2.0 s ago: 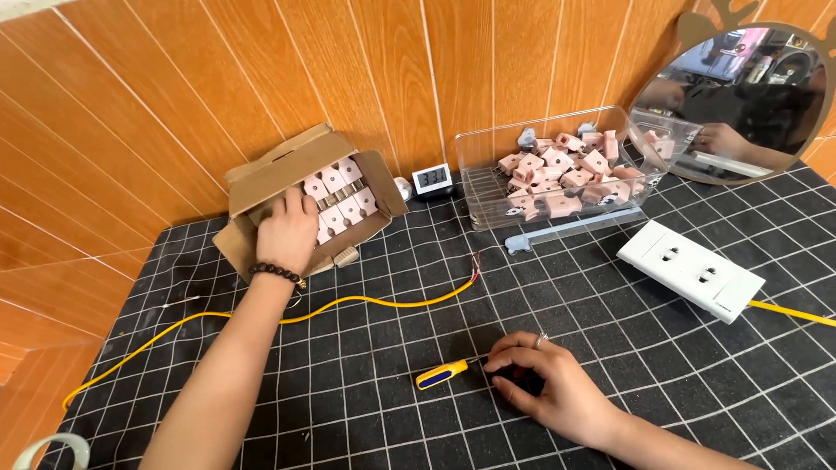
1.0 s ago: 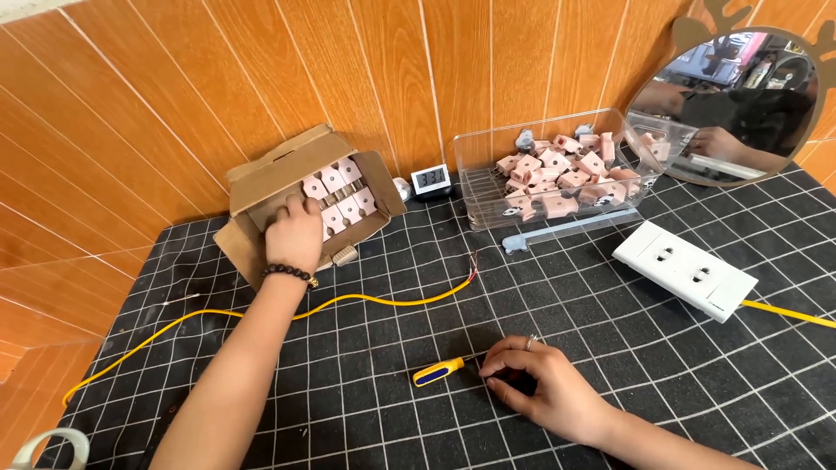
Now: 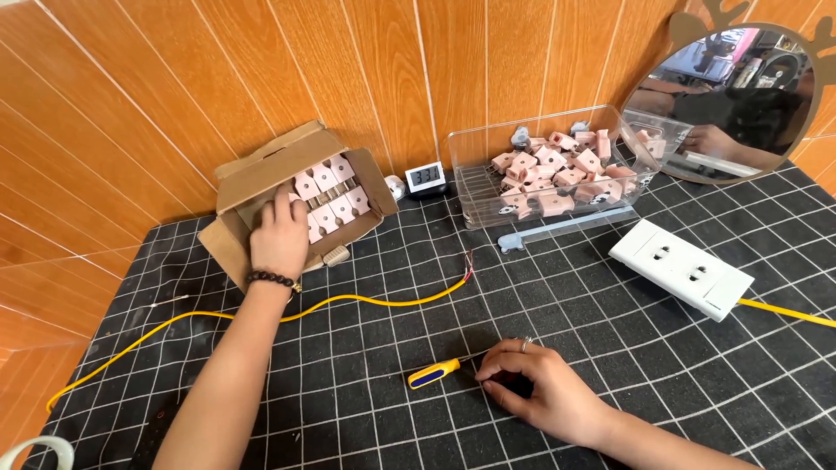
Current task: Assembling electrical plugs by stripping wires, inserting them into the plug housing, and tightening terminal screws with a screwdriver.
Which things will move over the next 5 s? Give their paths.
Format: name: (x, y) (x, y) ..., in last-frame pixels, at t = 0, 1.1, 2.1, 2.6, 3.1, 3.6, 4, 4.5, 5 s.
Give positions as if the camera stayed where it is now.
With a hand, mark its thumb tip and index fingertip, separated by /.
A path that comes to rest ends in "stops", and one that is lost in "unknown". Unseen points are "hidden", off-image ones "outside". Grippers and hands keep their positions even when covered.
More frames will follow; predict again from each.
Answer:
yellow and blue screwdriver: (441, 371) (441, 371) (441, 371) (441, 371) (441, 371) (444, 352) (419, 343) (443, 352) (440, 354)
pink plug housing half: hidden hidden hidden hidden (492, 302) (529, 324) (521, 306) stops
left hand: (291, 215)/(295, 210) (288, 229)/(293, 217) (534, 169)/(510, 192) (563, 171)/(521, 219) (488, 278)/(487, 286) (439, 366)/(455, 340) (425, 358)/(423, 335) (434, 364)/(441, 349) (429, 352)/(455, 350)
right hand: (486, 386)/(476, 384) (485, 387)/(477, 387) (488, 394)/(482, 390) (492, 391)/(485, 390) (504, 364)/(528, 290) (508, 342)/(508, 325) (542, 307)/(504, 300) (536, 309)/(499, 303) (527, 334)/(511, 293)

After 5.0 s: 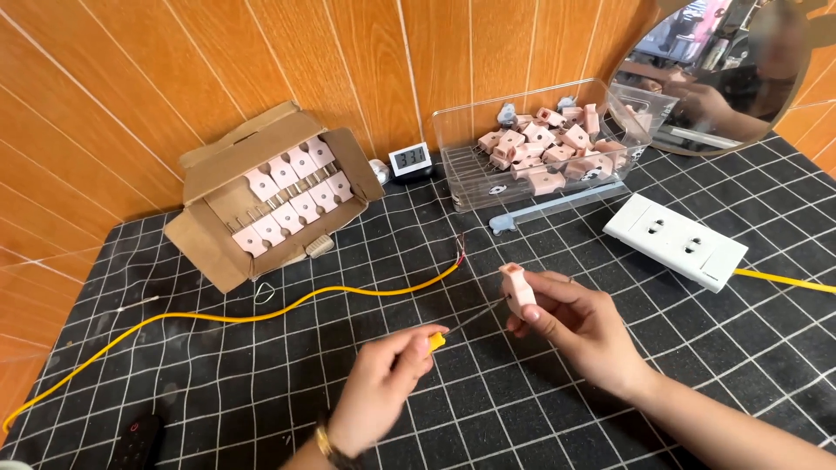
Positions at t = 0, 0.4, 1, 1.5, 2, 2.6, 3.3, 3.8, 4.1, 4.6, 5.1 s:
yellow and blue screwdriver: (434, 342) (419, 331) (420, 342) (420, 341) (419, 338) (427, 344) (416, 341) (419, 336) (415, 340) (414, 340) (424, 346)
left hand: (424, 340)/(450, 337) (409, 337)/(427, 324) (402, 335)/(424, 334) (419, 346)/(424, 325) (424, 349)/(420, 311) (437, 359)/(433, 330) (425, 348)/(423, 320) (422, 345)/(424, 316) (421, 344)/(419, 324) (402, 332)/(410, 332) (434, 354)/(429, 340)
right hand: (527, 315)/(508, 273) (521, 319)/(504, 278) (518, 326)/(504, 283) (514, 325)/(501, 282) (514, 319)/(505, 283) (521, 312)/(507, 274) (511, 323)/(500, 285) (513, 315)/(503, 283) (507, 325)/(499, 291) (511, 332)/(503, 292) (514, 323)/(521, 292)

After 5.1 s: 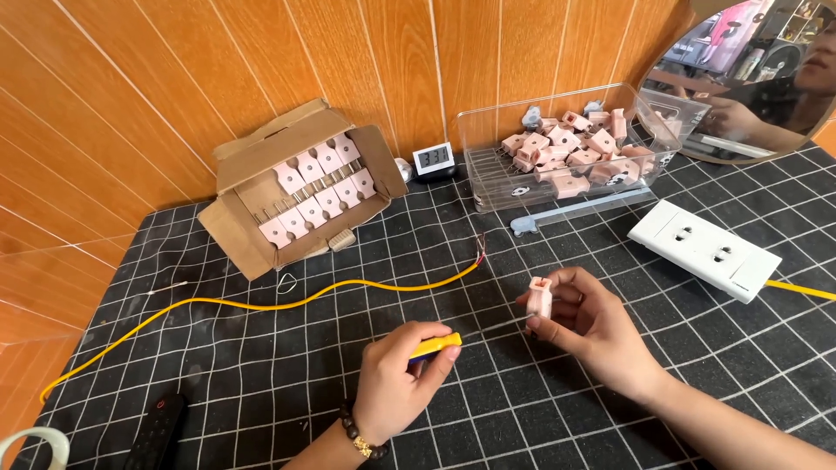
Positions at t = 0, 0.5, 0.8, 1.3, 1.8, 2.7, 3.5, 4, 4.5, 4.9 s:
left hand: (454, 349)/(449, 335) (459, 351)/(459, 340) (458, 347)/(457, 339) (441, 337)/(440, 319) (453, 341)/(457, 331) (429, 331)/(442, 318) (425, 326)/(444, 328) (435, 330)/(443, 322) (460, 353)/(459, 340) (453, 347)/(453, 335)
right hand: (535, 324)/(542, 293) (531, 330)/(538, 295) (531, 325)/(540, 292) (549, 302)/(529, 270) (552, 307)/(523, 279) (535, 321)/(522, 282) (532, 324)/(522, 291) (531, 325)/(522, 290) (541, 304)/(551, 289) (531, 312)/(533, 296)

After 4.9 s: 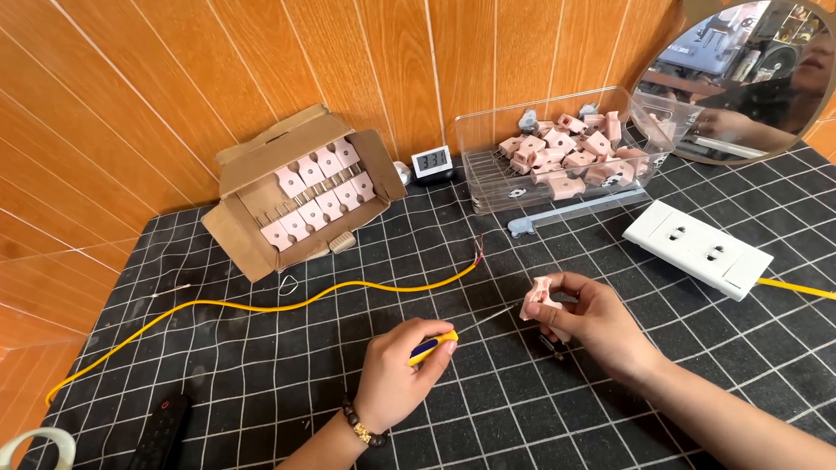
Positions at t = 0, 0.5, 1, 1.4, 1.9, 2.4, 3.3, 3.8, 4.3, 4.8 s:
yellow and blue screwdriver: (440, 342) (439, 342) (439, 344) (441, 347) (443, 349) (446, 352) (449, 352) (451, 355) (461, 372) (448, 352)
pink plug housing half: (534, 298) (544, 280) (562, 252) stops
pink plug housing half: (550, 303) (564, 301) (578, 299) (577, 296) (587, 273) (568, 286) (573, 273) stops
metal plug pin: (554, 334) (554, 334) (554, 334) (554, 334) (554, 334) (554, 334) (543, 310) (537, 296) hidden hidden
left hand: (452, 343)/(451, 331) (450, 343)/(450, 332) (451, 345)/(450, 332) (453, 348)/(452, 336) (456, 351)/(455, 339) (459, 353)/(457, 342) (461, 355)/(462, 343) (462, 357)/(463, 346) (474, 375)/(472, 371) (459, 352)/(457, 341)
right hand: (528, 310)/(530, 294) (545, 291)/(537, 278) (574, 260)/(591, 230) (568, 311)/(558, 288) (580, 286)/(572, 270) (552, 302)/(548, 284) (547, 303)/(540, 302) (549, 287)/(543, 299) (527, 316)/(526, 326) (530, 314)/(522, 311)

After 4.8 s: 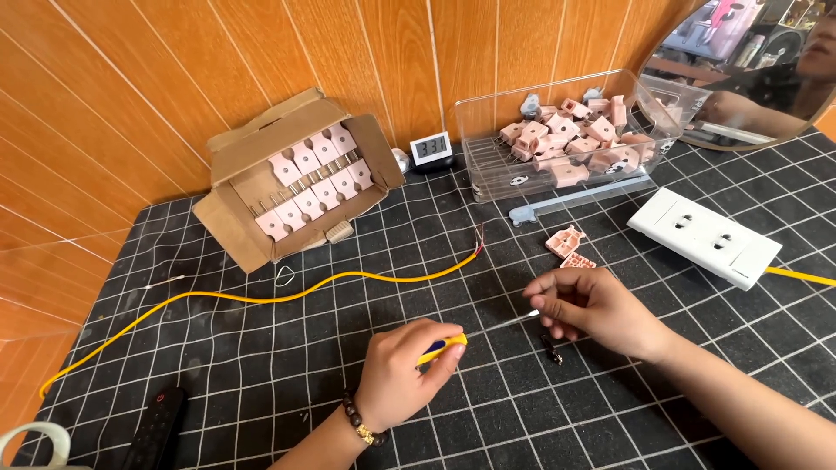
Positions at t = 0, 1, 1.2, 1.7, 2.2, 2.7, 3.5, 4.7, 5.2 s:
metal plug pin: hidden (540, 288) (536, 294) (531, 307) (532, 304) (530, 308) (539, 292) stops
right hand: (534, 305)/(525, 302) (546, 295)/(529, 283) (543, 296)/(527, 287) (535, 308)/(516, 302) (534, 312)/(520, 301) (530, 312)/(521, 307) (540, 295)/(526, 290) stops

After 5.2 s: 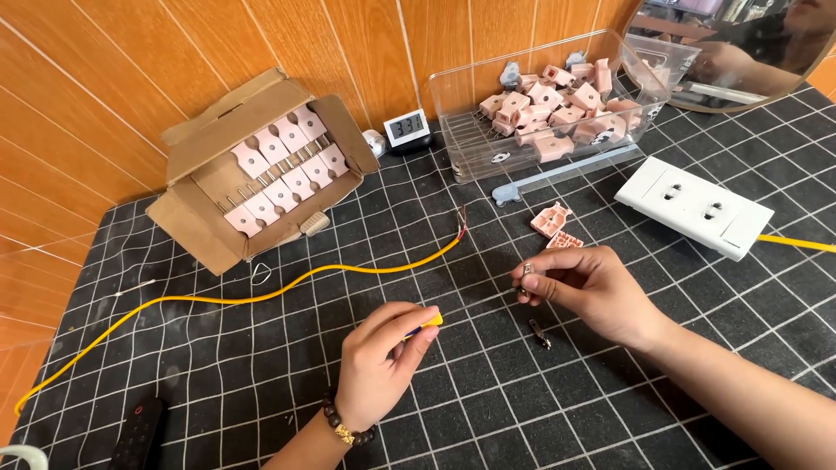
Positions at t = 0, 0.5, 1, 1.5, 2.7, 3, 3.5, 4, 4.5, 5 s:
metal plug pin: (525, 279) (524, 282) (519, 290) (519, 285) (516, 299) stops
metal plug pin: (539, 334) (539, 334) (539, 334) (539, 334) (539, 334) (535, 328) (529, 277) (526, 279) stops
left hand: (432, 331)/(436, 314) (428, 327)/(438, 314) (412, 319)/(431, 315) (435, 330)/(434, 305) (402, 311)/(417, 309) (403, 310)/(418, 310) (430, 326)/(429, 307) (434, 331)/(434, 312) (434, 334)/(445, 322) (420, 326)/(433, 307)
right hand: (527, 286)/(513, 277) (528, 289)/(514, 280) (521, 297)/(508, 288) (523, 292)/(509, 281) (528, 310)/(531, 304) (534, 342)/(548, 338) (530, 283)/(524, 277) (528, 286)/(514, 283) stops

